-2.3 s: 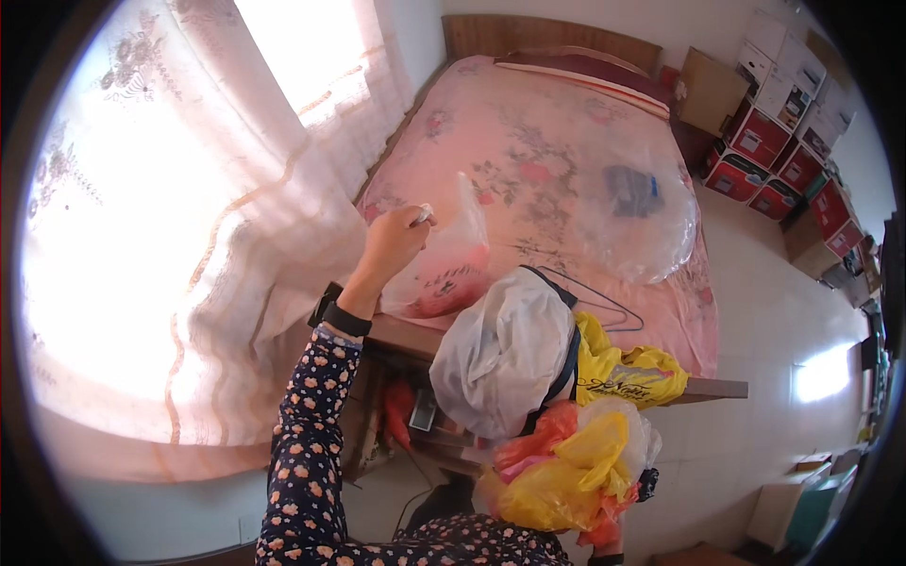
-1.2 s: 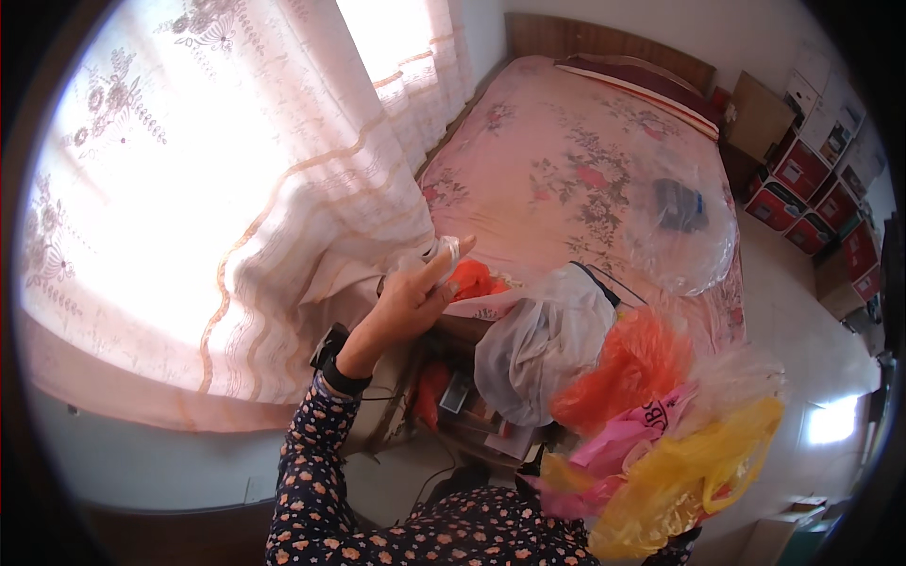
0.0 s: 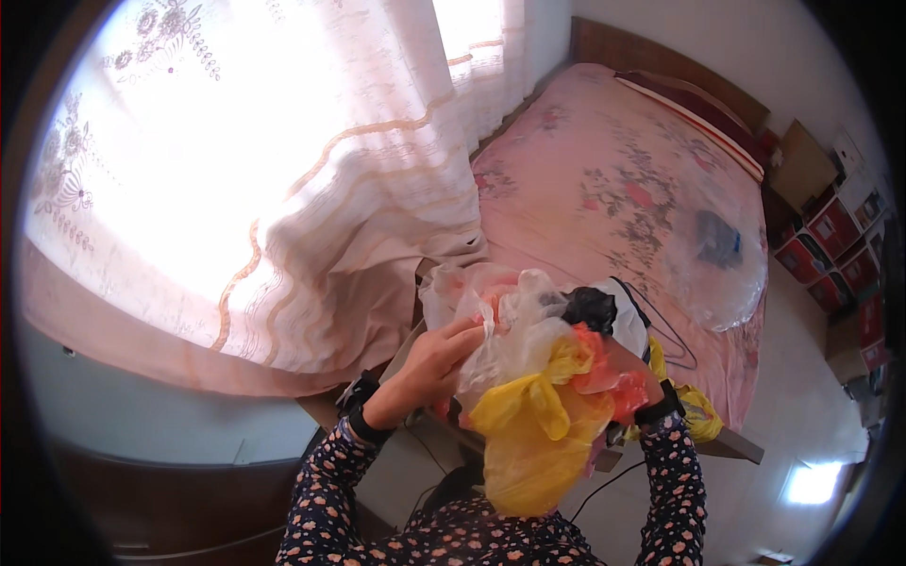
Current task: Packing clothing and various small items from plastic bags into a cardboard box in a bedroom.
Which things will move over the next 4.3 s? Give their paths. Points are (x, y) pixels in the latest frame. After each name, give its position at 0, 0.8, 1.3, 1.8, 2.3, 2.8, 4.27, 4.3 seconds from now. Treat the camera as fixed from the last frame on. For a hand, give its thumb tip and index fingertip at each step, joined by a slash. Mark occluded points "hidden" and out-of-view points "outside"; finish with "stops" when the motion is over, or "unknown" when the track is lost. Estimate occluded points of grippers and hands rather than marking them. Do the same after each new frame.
translucent white plastic carrier bag: (464, 300) (457, 311) (460, 325) (454, 339) (464, 339) (448, 311) (449, 296) (450, 295)
bunch of colorful plastic bags: (545, 385) (503, 420) (498, 413) (502, 387) (499, 375) (459, 351) (435, 331) (437, 330)
left hand: (484, 363)/(494, 339) (466, 404)/(482, 392) (462, 448)/(487, 426) (458, 460)/(472, 446) (505, 462)/(518, 432) (501, 402)/(476, 358) (442, 360)/(438, 354) (443, 359)/(439, 354)
right hand: (573, 379)/(563, 337) (506, 388)/(521, 379) (502, 379)/(509, 371) (538, 352)/(527, 339) (538, 324)/(528, 312) (493, 316)/(489, 313) (457, 348)/(459, 353) (466, 342)/(468, 346)

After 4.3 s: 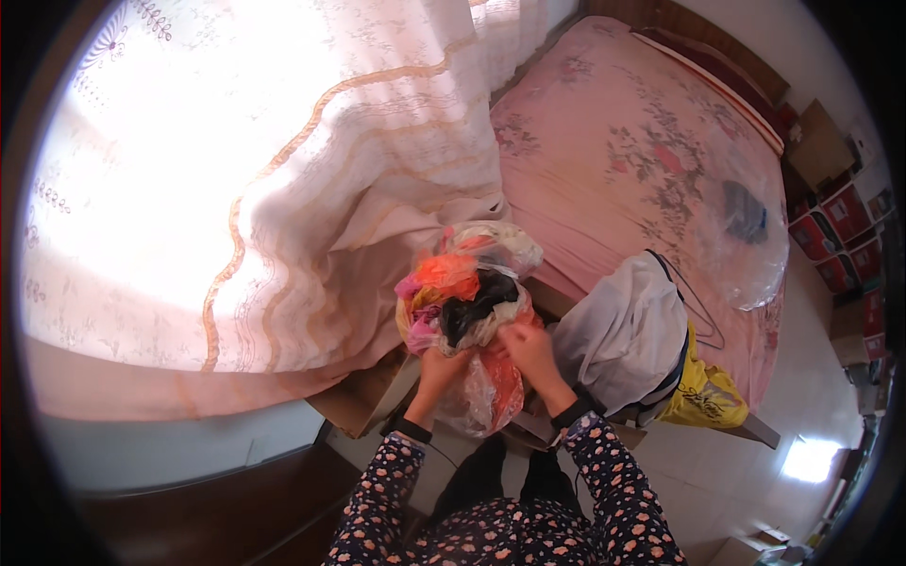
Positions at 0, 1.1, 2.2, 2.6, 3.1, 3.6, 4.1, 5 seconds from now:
translucent white plastic carrier bag: (478, 276) (491, 278) (501, 279) (496, 278) (504, 274) (490, 274) (495, 287) (546, 293)
bunch of colorful plastic bags: (464, 318) (464, 313) (482, 296) (484, 297) (494, 293) (492, 291) (508, 312) (582, 347)
left hand: (472, 351)/(467, 344) (441, 310)/(449, 304) (508, 339)/(498, 321) (486, 298)/(483, 300) (493, 297)/(491, 289) (502, 354)/(507, 343) (520, 410)/(525, 403) (508, 363)/(502, 358)
right hand: (501, 334)/(502, 336) (514, 369)/(520, 360) (516, 351)/(511, 341) (501, 373)/(496, 365) (488, 370)/(489, 339) (523, 326)/(525, 308) (551, 328)/(553, 323) (619, 332)/(610, 299)

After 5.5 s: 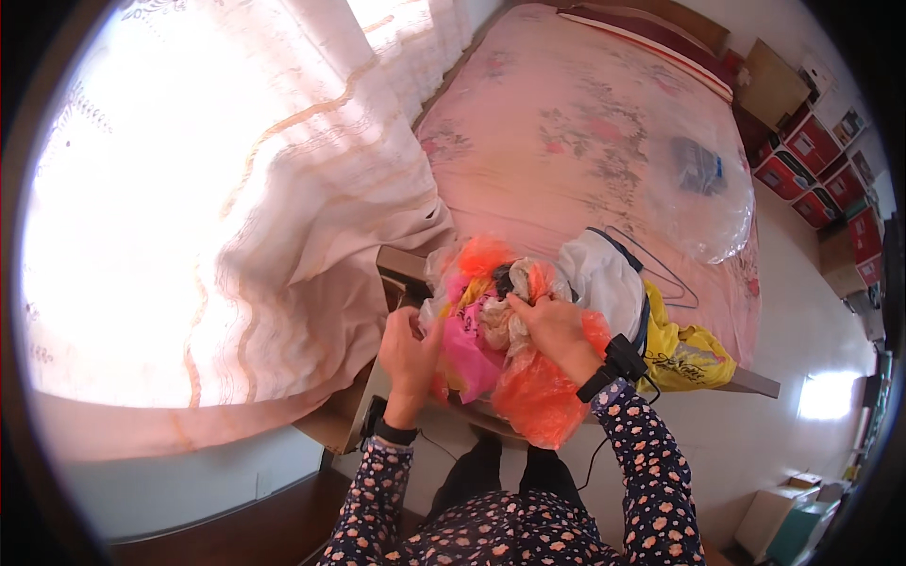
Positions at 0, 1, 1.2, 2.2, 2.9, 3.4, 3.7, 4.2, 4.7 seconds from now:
translucent white plastic carrier bag: (456, 290) (466, 289) (463, 280) (472, 279) (467, 284) (485, 297) (496, 318) (481, 313) (503, 301)
bunch of colorful plastic bags: (505, 328) (513, 335) (511, 336) (509, 339) (512, 336) (518, 337) (512, 336) (502, 325) (519, 313)
left hand: (437, 323)/(419, 316) (498, 325)/(503, 314) (467, 294)/(464, 283) (439, 262)/(438, 260) (428, 353)/(430, 350) (462, 382)/(466, 377) (538, 458)/(535, 450) (561, 408)/(552, 376) (552, 385)/(527, 340)
right hand: (536, 315)/(513, 301) (529, 317)/(503, 306) (526, 319)/(512, 313) (521, 320)/(510, 311) (518, 312)/(515, 307) (526, 310)/(522, 305) (511, 299)/(516, 279) (535, 314)/(534, 291) (584, 340)/(591, 311)

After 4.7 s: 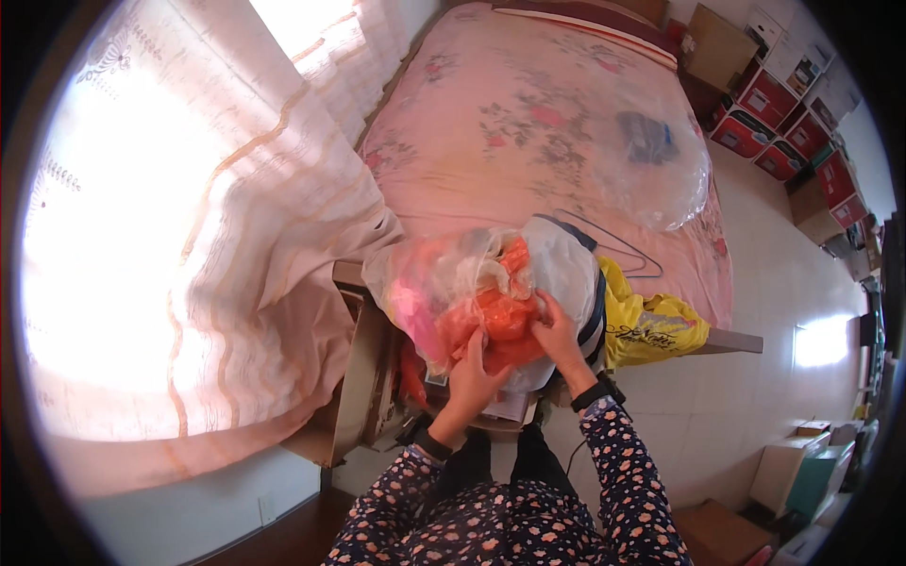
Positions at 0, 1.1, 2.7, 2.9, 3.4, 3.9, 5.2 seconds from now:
translucent white plastic carrier bag: (450, 294) (449, 264) (447, 266) (436, 251) (461, 241) (461, 257) (464, 285)
bunch of colorful plastic bags: (467, 304) (436, 263) (423, 257) (426, 245) (458, 245) (459, 263) (465, 272)
left hand: (510, 370)/(478, 329) (429, 284)/(403, 259) (443, 287)/(411, 255) (443, 260)/(418, 229) (492, 288)/(479, 252) (466, 311)/(460, 289) (520, 396)/(518, 384)
right hand: (537, 322)/(541, 292) (455, 353)/(448, 318) (476, 356)/(458, 324) (511, 314)/(498, 285) (519, 295)/(502, 272) (479, 287)/(464, 266) (449, 288)/(445, 277)

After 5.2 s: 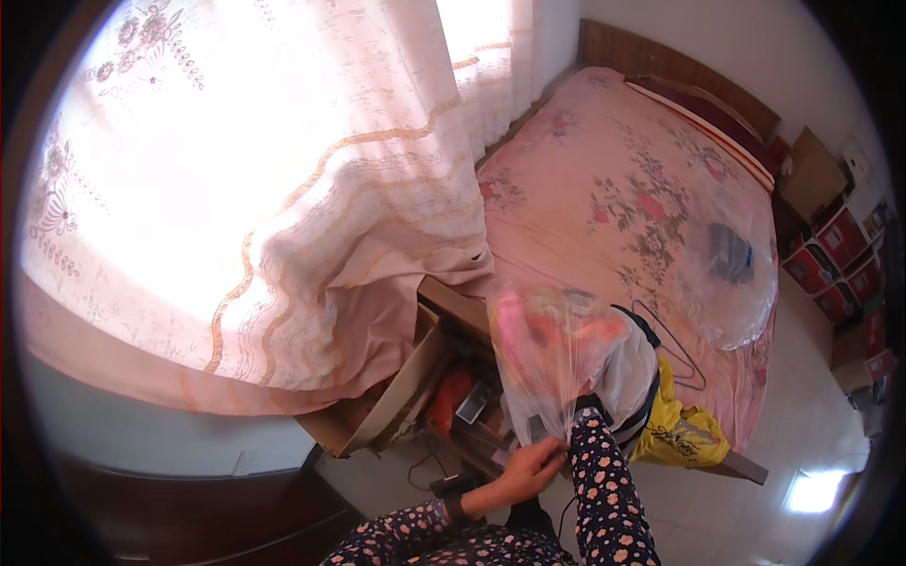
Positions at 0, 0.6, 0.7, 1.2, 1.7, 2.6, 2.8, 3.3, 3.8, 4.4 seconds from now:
translucent white plastic carrier bag: (549, 347) (565, 353) (554, 350) (564, 355) (545, 362) (545, 363) (545, 362) (540, 362) stops
bunch of colorful plastic bags: (549, 334) (563, 341) (552, 341) (563, 347) (543, 362) (549, 364) (551, 366) (540, 363) (534, 356) (532, 347)
left hand: (564, 460)/(566, 449) (558, 443)/(559, 427) (553, 439)/(553, 423) (550, 459)/(559, 437) (521, 425)/(522, 412) (556, 407)/(559, 369) (559, 434)/(568, 416) (539, 402)/(540, 393) (539, 401)/(546, 382) (572, 357)/(577, 351)
right hand: (530, 342)/(529, 332) (553, 365)/(549, 351) (559, 377)/(550, 370) (562, 421)/(553, 418) (537, 462)/(530, 458) (520, 475)/(515, 465) (516, 473)/(514, 461) (511, 473)/(508, 454) (509, 472)/(507, 451) (509, 474)/(507, 462)

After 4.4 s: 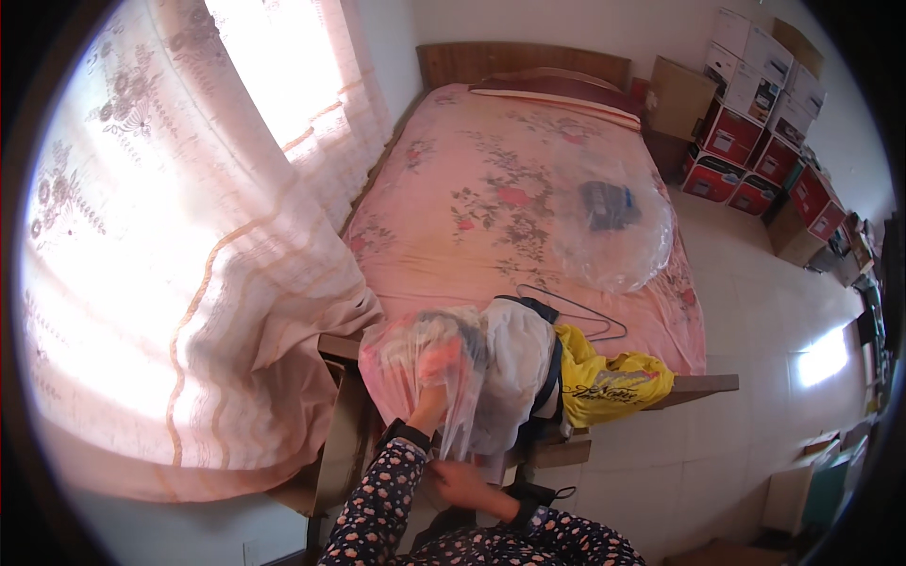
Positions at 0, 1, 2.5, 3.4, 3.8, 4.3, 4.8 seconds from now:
translucent white plastic carrier bag: (422, 368) (424, 369) (434, 382) (438, 385) (443, 388) (440, 392) (449, 386)
bunch of colorful plastic bags: (420, 364) (421, 363) (438, 384) (439, 389) (444, 392) (440, 395) (447, 391)
pale pink floral curtain: (187, 252) (187, 252) (187, 252) (118, 351) (121, 337) (111, 323) (113, 322)
left hand: (460, 359)/(464, 352) (465, 370)/(463, 361) (383, 477)/(380, 468) (189, 395)/(173, 411) (173, 391)/(173, 401) (175, 395)/(179, 402) (172, 419)/(181, 424)
right hand: (434, 478)/(430, 469) (451, 456)/(448, 448) (498, 454)/(493, 442) (494, 457)/(494, 442) (490, 454)/(492, 444) (478, 454)/(483, 450) (488, 448)/(490, 437)

